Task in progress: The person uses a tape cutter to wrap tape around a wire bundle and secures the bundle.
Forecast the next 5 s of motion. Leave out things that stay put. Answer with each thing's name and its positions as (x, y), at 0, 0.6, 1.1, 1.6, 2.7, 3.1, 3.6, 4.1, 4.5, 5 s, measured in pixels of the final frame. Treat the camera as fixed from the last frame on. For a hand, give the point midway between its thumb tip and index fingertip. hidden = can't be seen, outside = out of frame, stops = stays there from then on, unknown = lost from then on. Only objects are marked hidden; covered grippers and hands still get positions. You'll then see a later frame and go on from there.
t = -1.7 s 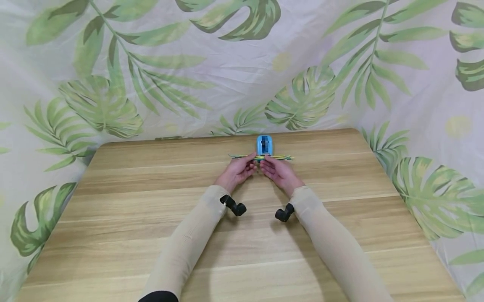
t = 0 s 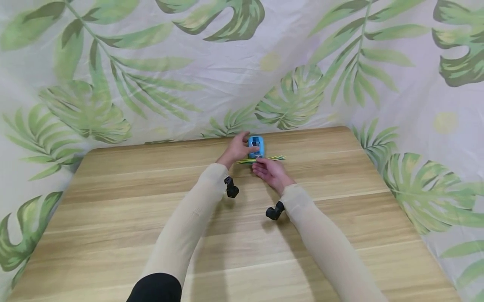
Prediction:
left hand: (245, 140) (247, 142) (247, 142) (246, 142) (214, 150) (227, 151) (226, 154) (228, 155) stops

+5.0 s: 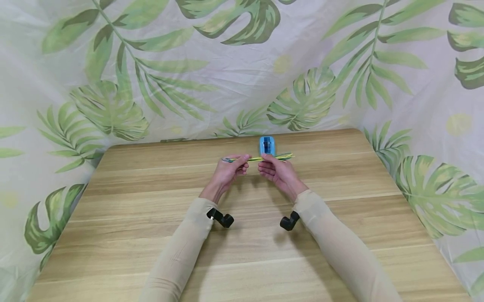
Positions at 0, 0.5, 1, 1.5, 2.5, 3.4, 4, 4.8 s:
yellow and green wire bundle: (258, 159) (258, 161) (257, 162) (251, 160) (247, 167) (242, 173) stops
left hand: (241, 157) (242, 161) (241, 163) (234, 161) (215, 166) (209, 170) (208, 173) (207, 174)
right hand: (253, 156) (254, 159) (253, 160) (264, 155) (264, 164) (258, 171) stops

